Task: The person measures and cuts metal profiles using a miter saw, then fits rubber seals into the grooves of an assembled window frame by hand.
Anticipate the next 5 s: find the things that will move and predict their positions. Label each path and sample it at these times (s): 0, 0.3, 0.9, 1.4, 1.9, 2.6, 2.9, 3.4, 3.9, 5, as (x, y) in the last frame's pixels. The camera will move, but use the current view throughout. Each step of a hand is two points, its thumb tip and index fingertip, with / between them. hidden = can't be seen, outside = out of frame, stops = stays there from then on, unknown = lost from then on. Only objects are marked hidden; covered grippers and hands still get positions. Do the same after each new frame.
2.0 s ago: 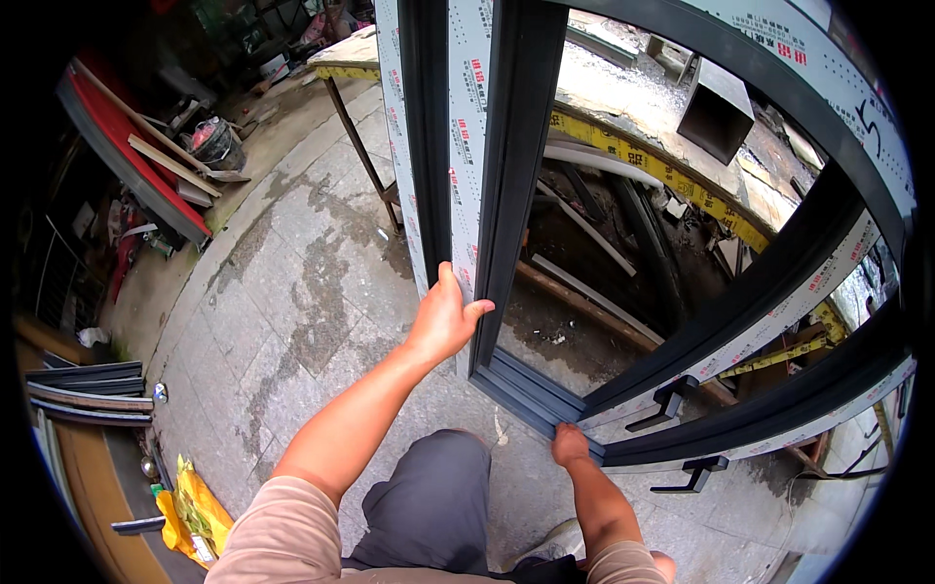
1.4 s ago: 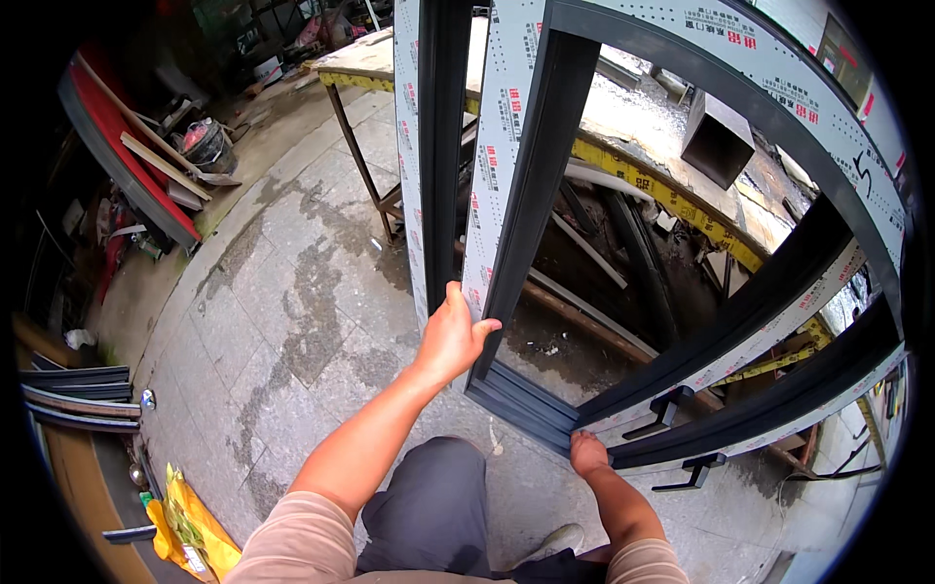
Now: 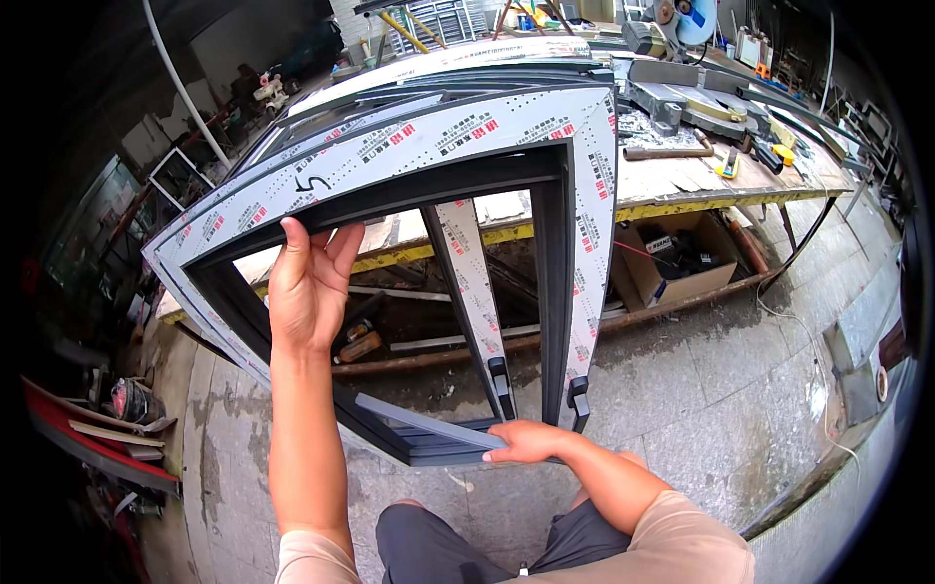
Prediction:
dark grey metal glazing strip: (450, 431) (442, 402) (481, 320) (358, 245) (351, 224) (365, 220) (366, 222) (371, 223) (369, 206) (351, 215)
dark grey metal glazing strip: (377, 197) (379, 297) (230, 447) (216, 367) (210, 329) (206, 324) (208, 321) (208, 322) (206, 322) (211, 303)
left hand: (290, 219)/(319, 198) (297, 283)/(319, 269) (252, 428)/(249, 419) (221, 347)/(208, 334) (204, 284)/(195, 284) (200, 279)/(206, 294) (201, 279)/(208, 296) (201, 285)/(208, 299) (200, 284)/(206, 297) (210, 280)/(212, 288)
right hand: (485, 458)/(493, 443) (486, 437)/(494, 430) (416, 394)/(419, 374) (328, 243)/(324, 235) (284, 228)/(278, 237) (418, 190)/(389, 205) (409, 181)/(375, 209) (408, 190)/(377, 218) (416, 168)/(380, 190) (442, 161)/(411, 176)

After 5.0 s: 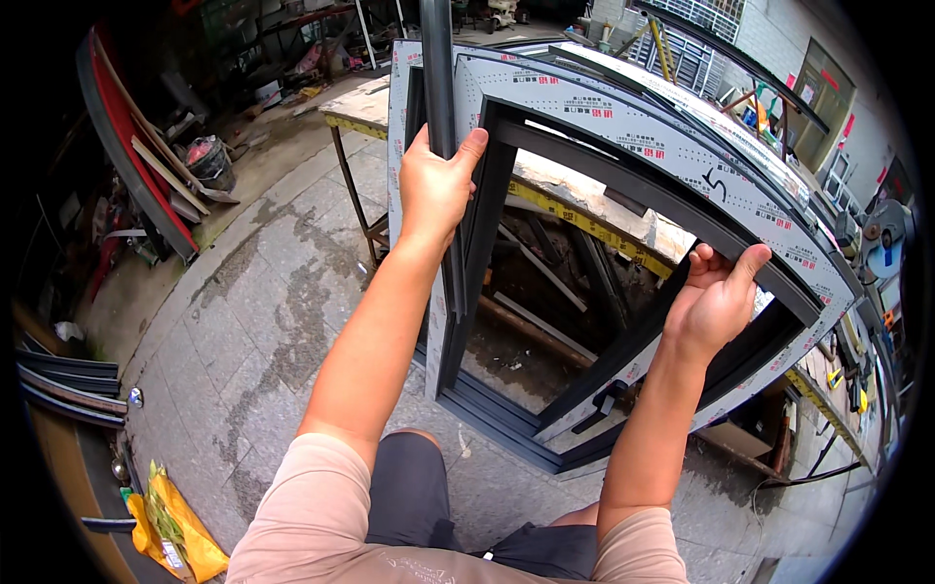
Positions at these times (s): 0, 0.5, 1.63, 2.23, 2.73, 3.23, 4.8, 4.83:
dark grey metal glazing strip: (672, 210) (665, 215) (664, 210) (682, 250) (600, 366) (483, 411) (506, 428) (505, 428)
dark grey metal glazing strip: (443, 146) (438, 151) (433, 151) (430, 166) (390, 275) (362, 366) (275, 545) (274, 546)
left hand: (488, 131)/(465, 136) (477, 132)/(460, 145) (471, 131)/(455, 132) (459, 128)/(452, 128) unknown
right hand: (771, 252)/(734, 231) (765, 258)/(729, 244) (769, 256)/(732, 238) (741, 273)/(707, 262) (632, 348)/(635, 323) (472, 415)/(480, 398) (491, 431)/(498, 414) (492, 432)/(499, 415)

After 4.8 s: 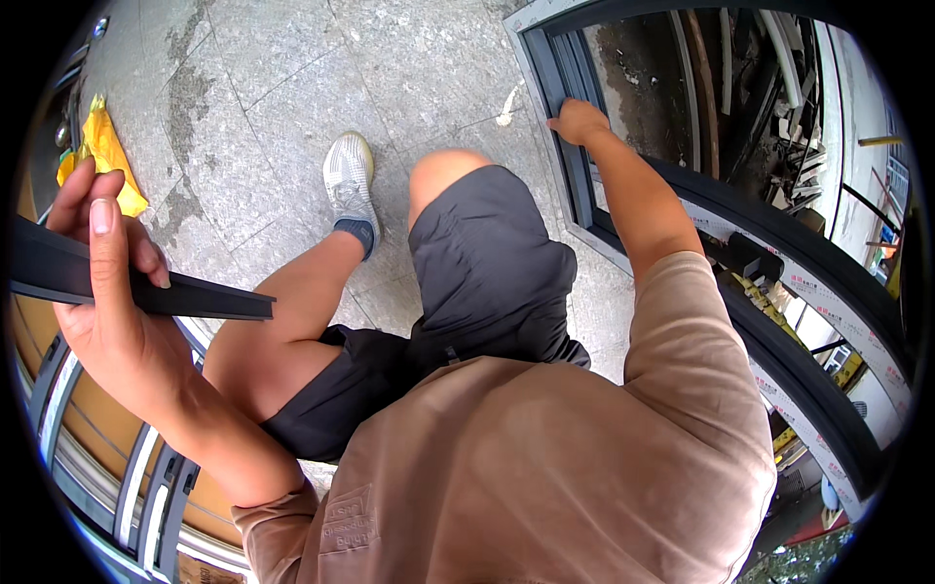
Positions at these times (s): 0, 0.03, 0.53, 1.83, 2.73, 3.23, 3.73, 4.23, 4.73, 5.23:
dark grey metal glazing strip: (567, 128) (567, 128) (566, 127) (566, 130) (566, 135) (565, 136) (568, 132) (712, 140) hidden hidden
dark grey metal glazing strip: (95, 274) (94, 277) (97, 283) (100, 273) (96, 258) (100, 248) (90, 169) (163, 42) hidden hidden
left hand: (101, 201)/(100, 163) (99, 201)/(98, 165) (84, 203)/(84, 162) (87, 202)/(87, 160) (89, 179)/(92, 140) (102, 155)/(106, 122) (157, 88)/(150, 69) outside unknown
right hand: (550, 118)/(570, 107) (551, 120)/(570, 109) (550, 119)/(569, 111) (558, 120)/(566, 113) (566, 174)/(577, 171) (572, 167)/(585, 152) (569, 182)/(587, 173) (652, 255)/(665, 240) unknown

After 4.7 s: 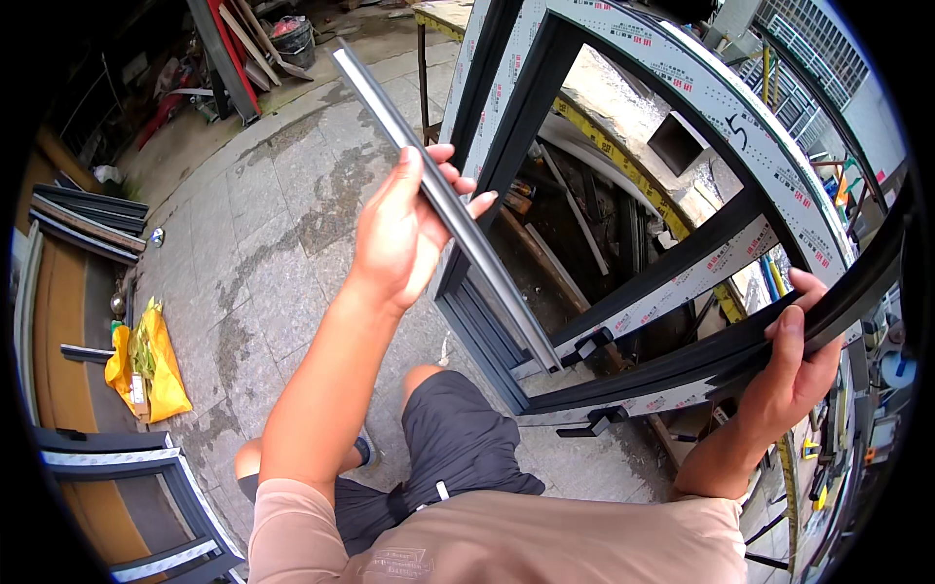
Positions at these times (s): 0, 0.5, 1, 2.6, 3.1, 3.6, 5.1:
dark grey metal glazing strip: (839, 310) (888, 211) (883, 208) hidden hidden hidden hidden
dark grey metal glazing strip: (450, 209) (644, 225) (688, 182) (669, 131) (547, 347) (477, 350) (481, 355)
left hand: (402, 152)/(448, 153) (622, 151)/(651, 176) (644, 100)/(673, 117) (665, 71)/(683, 81) (530, 354)/(552, 330) (482, 373)/(495, 368) (477, 368)/(492, 363)
right hand: (791, 310)/(796, 284) (846, 276)/(848, 246) (841, 270)/(843, 247) unknown

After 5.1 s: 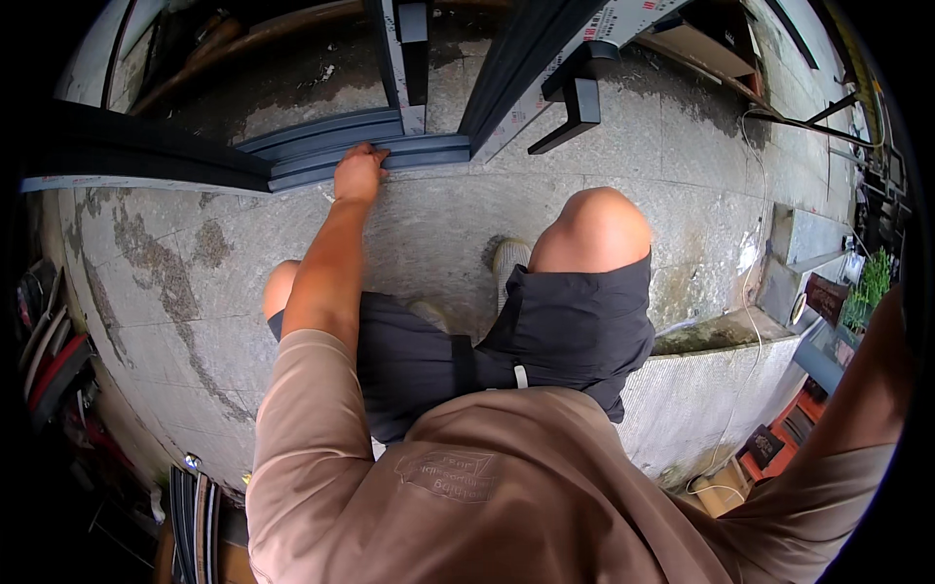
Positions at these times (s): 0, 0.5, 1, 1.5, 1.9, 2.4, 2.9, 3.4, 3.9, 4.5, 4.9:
dark grey metal glazing strip: (368, 161) (373, 163) (373, 158) (278, 183) hidden hidden hidden hidden hidden hidden hidden
left hand: (381, 174)/(386, 152) (376, 174)/(381, 154) (373, 175)/(379, 154) (322, 204)/(294, 170) unknown

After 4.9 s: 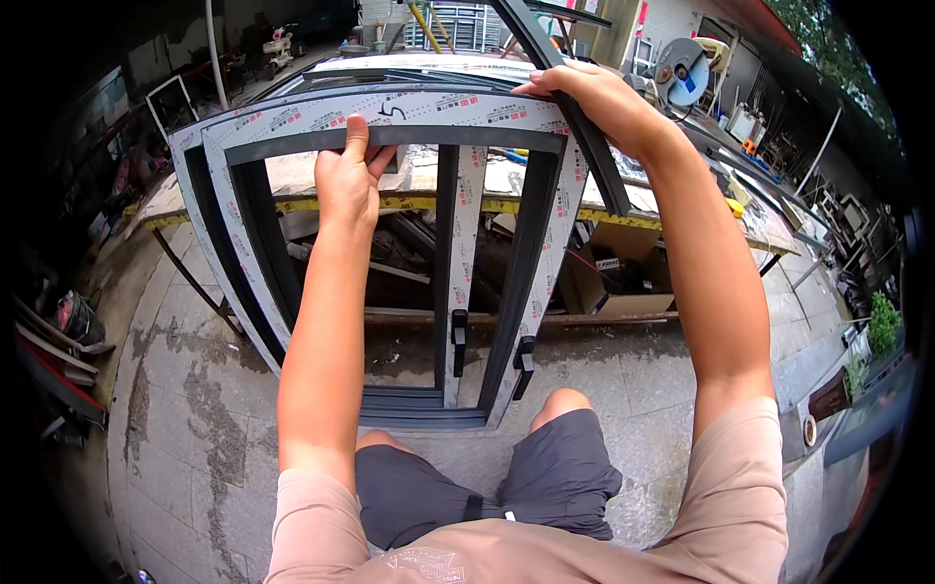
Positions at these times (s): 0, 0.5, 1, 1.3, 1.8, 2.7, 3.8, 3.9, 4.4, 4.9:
dark grey metal glazing strip: (551, 66) (542, 72) (542, 74) (543, 75) (538, 48) (535, 44) (471, 193) (374, 270) (421, 417) (415, 421)
dark grey metal glazing strip: (394, 134) (400, 135) (403, 134) (403, 134) (387, 133) (385, 133) (510, 153) (525, 156) hidden hidden
left hand: (354, 115)/(366, 115) (342, 118)/(352, 116) (341, 117)/(352, 119) (343, 117)/(357, 119) (367, 110)/(379, 117) (368, 110)/(377, 121) (363, 248)/(393, 211) (342, 302)/(368, 256) (299, 305)/(245, 291) (288, 307)/(249, 292)
right hand: (543, 80)/(528, 94) (530, 81)/(521, 97) (532, 83)/(517, 94) (531, 86)/(524, 96) (548, 79)/(529, 92) (543, 73)/(532, 89) (486, 229)/(505, 205) (470, 305)/(484, 287) (442, 425)/(447, 411) (427, 429)/(431, 417)

